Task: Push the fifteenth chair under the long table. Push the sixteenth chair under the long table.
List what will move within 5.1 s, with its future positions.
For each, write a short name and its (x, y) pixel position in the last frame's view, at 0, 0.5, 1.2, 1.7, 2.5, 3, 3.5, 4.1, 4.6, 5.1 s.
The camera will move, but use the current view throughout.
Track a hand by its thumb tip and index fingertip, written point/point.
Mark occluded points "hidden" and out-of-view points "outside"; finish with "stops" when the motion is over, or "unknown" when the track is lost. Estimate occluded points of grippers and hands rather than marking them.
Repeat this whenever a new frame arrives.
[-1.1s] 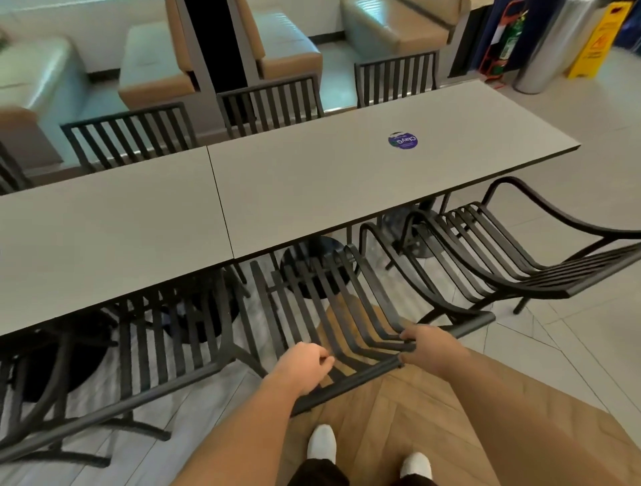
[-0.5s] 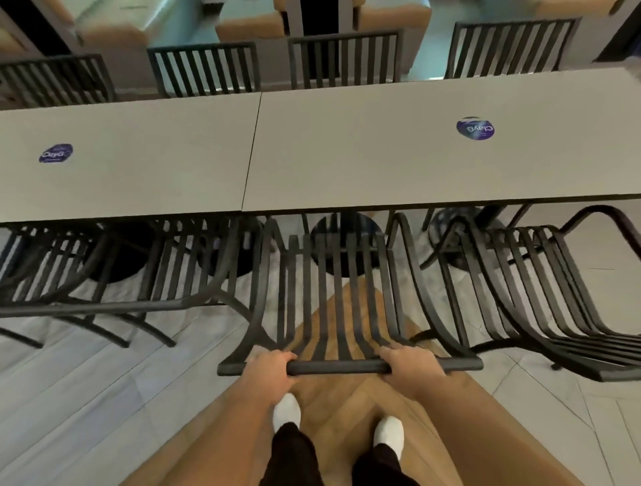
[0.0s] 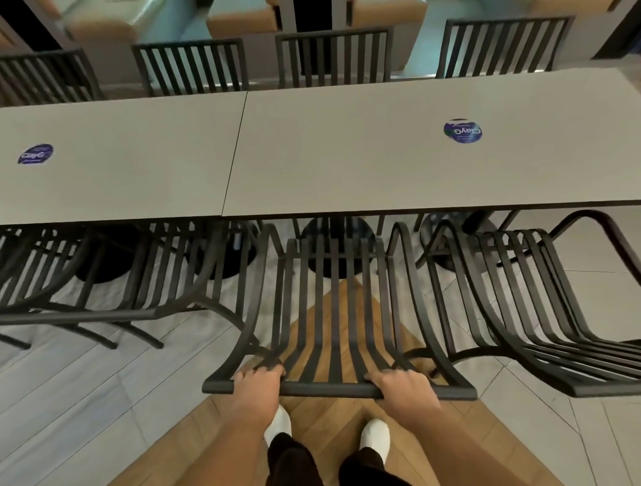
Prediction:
dark slatted metal armchair: (337, 319) (341, 293) (341, 280) stops
left hand: (267, 387)/(284, 364) (288, 350)/(296, 330) (291, 327)/(299, 310) (287, 327)/(298, 308) (363, 297)/(349, 293) (555, 328)/(532, 325) (629, 352)/(603, 346) outside/(637, 373) (618, 381)/(615, 360) (608, 352)/(609, 334)
right hand: (374, 389)/(364, 373) (385, 343)/(372, 332) (385, 318)/(373, 311) (384, 315)/(372, 309) (447, 286)/(445, 292) (622, 330)/(619, 339) outside outside outside outside

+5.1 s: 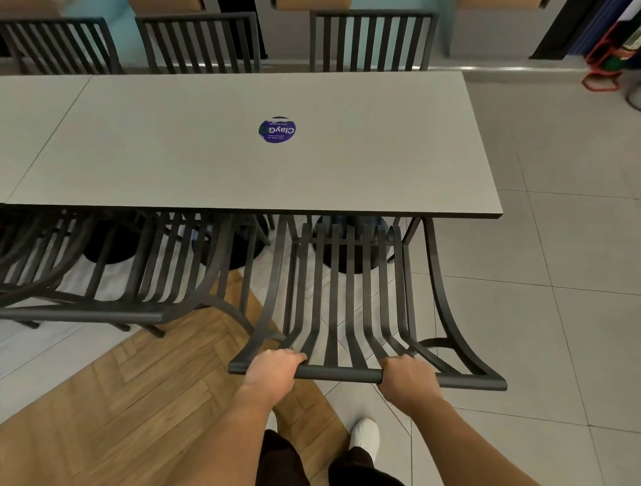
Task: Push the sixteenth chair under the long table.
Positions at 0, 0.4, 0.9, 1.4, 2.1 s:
dark slatted metal armchair: (353, 309) (356, 289) (357, 289) (364, 286) (358, 289)
left hand: (285, 363)/(305, 345) (294, 327)/(312, 309) (300, 317)/(315, 301) (313, 322)/(328, 307) (330, 336)/(324, 313)
right hand: (382, 371)/(384, 374) (382, 336)/(385, 339) (382, 327)/(386, 327) (397, 329)/(402, 329) (383, 339)/(394, 331)

